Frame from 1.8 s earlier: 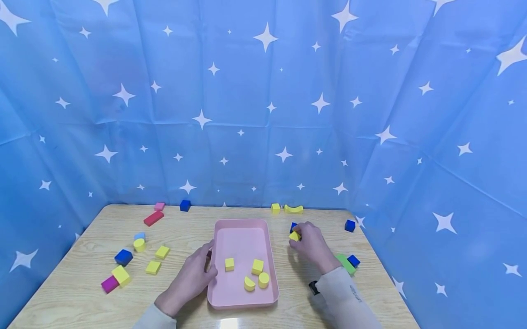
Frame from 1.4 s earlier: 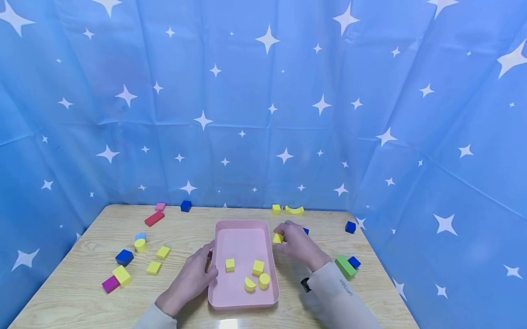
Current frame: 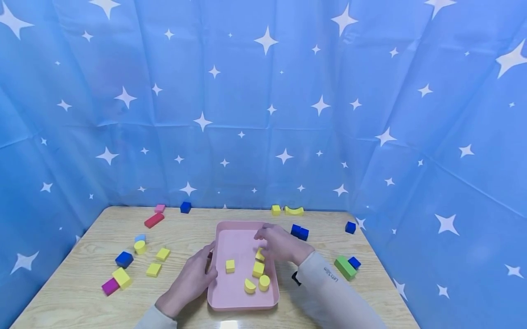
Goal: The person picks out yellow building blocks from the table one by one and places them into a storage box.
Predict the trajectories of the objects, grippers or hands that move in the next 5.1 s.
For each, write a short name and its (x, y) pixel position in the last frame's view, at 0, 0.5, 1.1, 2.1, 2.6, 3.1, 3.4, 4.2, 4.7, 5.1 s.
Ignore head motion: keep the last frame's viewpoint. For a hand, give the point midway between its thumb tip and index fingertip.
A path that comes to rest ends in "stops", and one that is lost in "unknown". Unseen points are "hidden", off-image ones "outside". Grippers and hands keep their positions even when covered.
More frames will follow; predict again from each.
yellow arch block: (294, 212) (294, 212) (294, 212) (292, 212) (291, 219) (291, 218) (290, 216) (277, 218) (262, 223) (251, 230)
right hand: (262, 248) (270, 230) (290, 214) (297, 211) (299, 220) (298, 220) (297, 219) (284, 222) (269, 226) (258, 232)

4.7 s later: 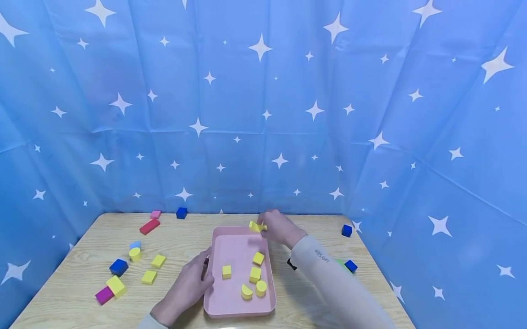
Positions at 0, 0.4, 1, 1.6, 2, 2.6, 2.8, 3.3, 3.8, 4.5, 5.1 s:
yellow arch block: (258, 228) (248, 234) (240, 242) (243, 250) stops
yellow cube block: (272, 214) (272, 214) (272, 214) (272, 214) (272, 214) (272, 214) (272, 214) (272, 215) (271, 216) (273, 221) (273, 226)
right hand: (265, 231) (255, 237) (248, 247) (249, 238) (256, 229) (269, 219) (273, 219) (278, 219) (278, 219) (279, 223) (276, 232)

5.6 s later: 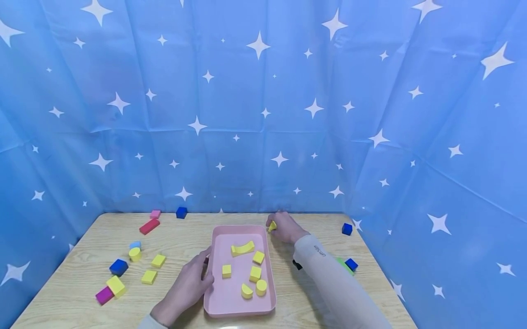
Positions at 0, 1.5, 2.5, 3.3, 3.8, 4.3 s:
yellow cube block: (272, 227) (260, 227) (259, 237) (258, 244) stops
right hand: (275, 231) (263, 230) (260, 243) (261, 239) (261, 241) (261, 244)

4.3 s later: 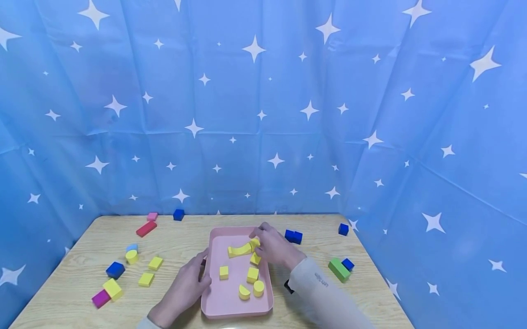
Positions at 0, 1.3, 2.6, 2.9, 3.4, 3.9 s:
left hand: (214, 262) (214, 262) (209, 257) (193, 250) (166, 245) (148, 252)
right hand: (258, 245) (269, 259) stops

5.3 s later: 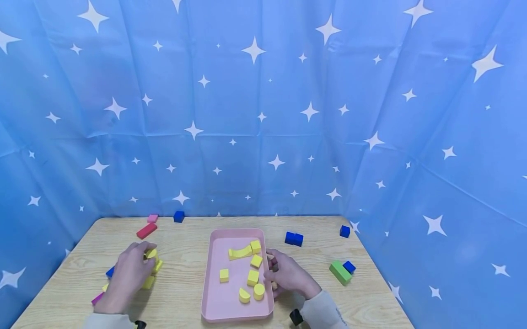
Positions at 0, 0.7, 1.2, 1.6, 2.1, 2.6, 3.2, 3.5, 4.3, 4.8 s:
yellow cylinder block: (151, 254) (176, 254) (201, 263) (214, 274) (222, 285) (225, 291) stops
left hand: (159, 253) (187, 254) (211, 265) (225, 277) (235, 289) (237, 293) (226, 277) (222, 272) (196, 259) (183, 257)

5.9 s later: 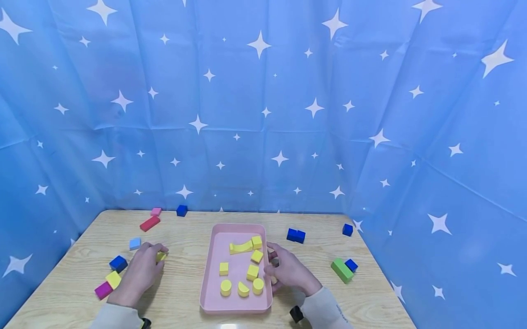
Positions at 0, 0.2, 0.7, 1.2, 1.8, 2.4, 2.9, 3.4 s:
flat yellow rectangular block: (161, 257) (162, 257) (164, 256) (171, 254) (183, 254) (198, 253) (214, 250) (222, 252)
left hand: (171, 259) (172, 259) (173, 257) (181, 255) (196, 254) (209, 254) (227, 254) (233, 256)

